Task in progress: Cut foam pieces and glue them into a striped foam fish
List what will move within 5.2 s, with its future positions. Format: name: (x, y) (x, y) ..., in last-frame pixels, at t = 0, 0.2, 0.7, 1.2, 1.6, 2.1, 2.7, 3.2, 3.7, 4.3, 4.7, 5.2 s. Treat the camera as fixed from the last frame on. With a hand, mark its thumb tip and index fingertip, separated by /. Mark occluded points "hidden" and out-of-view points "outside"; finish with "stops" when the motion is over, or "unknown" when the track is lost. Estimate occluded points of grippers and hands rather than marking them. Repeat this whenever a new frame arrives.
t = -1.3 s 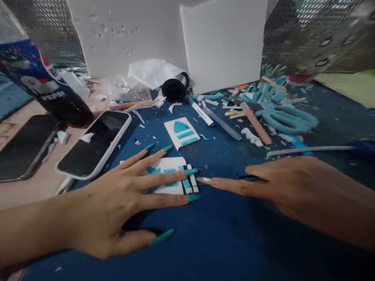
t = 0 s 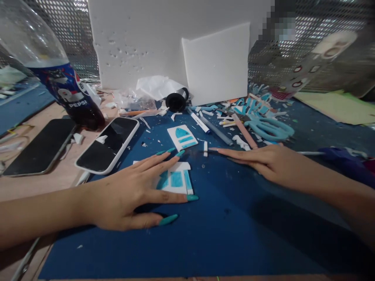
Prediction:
white foam sheet with blue fish tail and stripes: (170, 179) (170, 177) (158, 198) (188, 224) (190, 192) (183, 182) (183, 181) (183, 182) (183, 183) (187, 201) stops
green-handled craft knife: (226, 155) (233, 144) (235, 141) (240, 139) (231, 142) (210, 170) (208, 169) (204, 172) (218, 154) (214, 168) hidden hidden
small white foam offcut strip: (206, 148) (212, 136) (212, 130) (219, 122) (212, 130) (182, 157) (182, 155) (167, 161) (162, 156) (156, 151) stops
left hand: (159, 218)/(191, 199) (162, 205)/(188, 184) (156, 188)/(164, 140) (145, 258)/(192, 255) (159, 223)/(196, 199) (166, 201)/(189, 178) (165, 186)/(172, 149) (164, 167)/(170, 149) (169, 225)/(192, 175) (173, 259)/(202, 199) (175, 257)/(201, 198) (170, 253)/(200, 198)
right hand: (245, 155)/(222, 149) (249, 149)/(226, 138) (237, 156)/(227, 131) (245, 143)/(241, 118) (256, 146)/(232, 129) (224, 170)/(201, 153) (227, 168)/(201, 155) (221, 168)/(198, 157) (235, 154)/(213, 135) (236, 168)/(205, 159) (233, 170)/(195, 166) (235, 169)/(194, 167)

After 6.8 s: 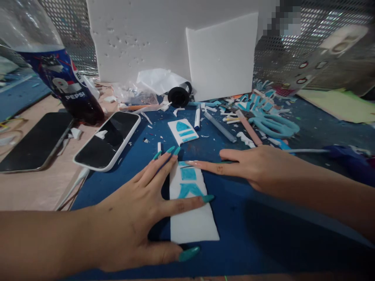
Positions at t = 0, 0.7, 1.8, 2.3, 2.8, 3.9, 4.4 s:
left hand: (179, 255)/(207, 199) (178, 258)/(208, 198) (177, 247)/(208, 196) (176, 249)/(207, 196) (182, 245)/(205, 190) (179, 243)/(204, 191) (180, 239)/(204, 189)
right hand: (238, 165)/(193, 161) (242, 167)/(192, 164) (243, 167)/(196, 163) (252, 164)/(202, 163) (254, 164)/(213, 159) (243, 172)/(194, 170) (242, 169)/(194, 169)

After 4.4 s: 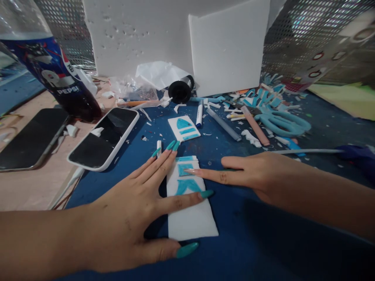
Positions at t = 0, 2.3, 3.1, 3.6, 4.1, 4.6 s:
white foam sheet with blue fish tail and stripes: (189, 195) (197, 211) (195, 182) (194, 180) (189, 180) (186, 182)
green-handled craft knife: hidden (239, 130) (234, 150) (239, 167) (252, 165) (237, 150)
left hand: (179, 246)/(205, 193) (159, 196)/(209, 195) (176, 210)/(210, 196) (167, 201)/(205, 201) (172, 211)/(200, 194) (175, 219)/(200, 200)
right hand: (248, 170)/(194, 170) (248, 136)/(224, 105) (241, 117)/(275, 150) (224, 135)/(270, 164) (246, 128)/(238, 161) (230, 139)/(209, 128)

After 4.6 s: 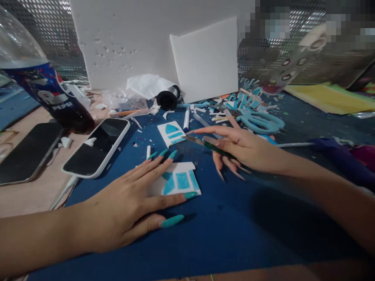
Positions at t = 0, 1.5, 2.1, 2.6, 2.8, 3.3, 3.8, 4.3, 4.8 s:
green-handled craft knife: (216, 149) (187, 172) (187, 172) (209, 167) (209, 167) (206, 168) (208, 168) (211, 167) (214, 168)
left hand: (163, 216)/(186, 196) (160, 225)/(188, 200) (160, 225)/(189, 200) (160, 224)/(190, 199) (160, 225)/(190, 198) (161, 226)/(191, 199) (164, 226)/(192, 198) (161, 228)/(191, 197) (161, 228)/(192, 197)
right hand: (208, 140)/(192, 132) (227, 163)/(185, 167) (225, 163)/(184, 166) (228, 164)/(184, 165) (229, 166)/(184, 166) (220, 166)/(186, 167) (219, 167)/(185, 168) (223, 168)/(184, 167) (231, 167)/(187, 167)

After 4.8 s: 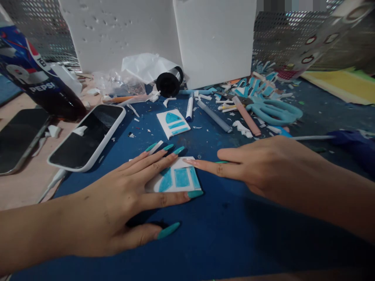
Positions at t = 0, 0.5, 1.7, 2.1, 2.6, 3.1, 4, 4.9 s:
right hand: (241, 162)/(189, 160) (238, 162)/(190, 162) (238, 171)/(190, 172) (240, 173)/(189, 174) (244, 173)/(189, 174) (239, 173)/(186, 173) (240, 173)/(185, 174) (232, 171)/(187, 174)

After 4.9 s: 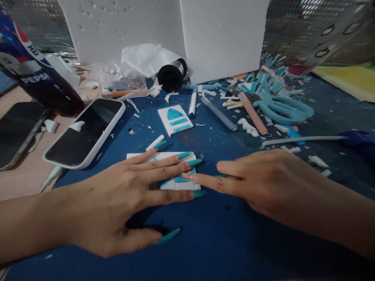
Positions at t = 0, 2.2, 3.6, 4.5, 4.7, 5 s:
white foam sheet with blue fish tail and stripes: (167, 172) (168, 172) (163, 185) (176, 185) stops
green-handled craft knife: hidden (234, 175) (213, 133) (182, 164) stops
left hand: (157, 235)/(196, 194) (159, 234)/(196, 195) (152, 189)/(156, 131) (144, 265)/(192, 205) (145, 259)/(191, 205) (145, 260)/(191, 206)
right hand: (237, 173)/(189, 174) (243, 169)/(212, 154) (216, 144)/(191, 120) (225, 161)/(183, 161) (225, 162)/(180, 163) (224, 162)/(180, 162)

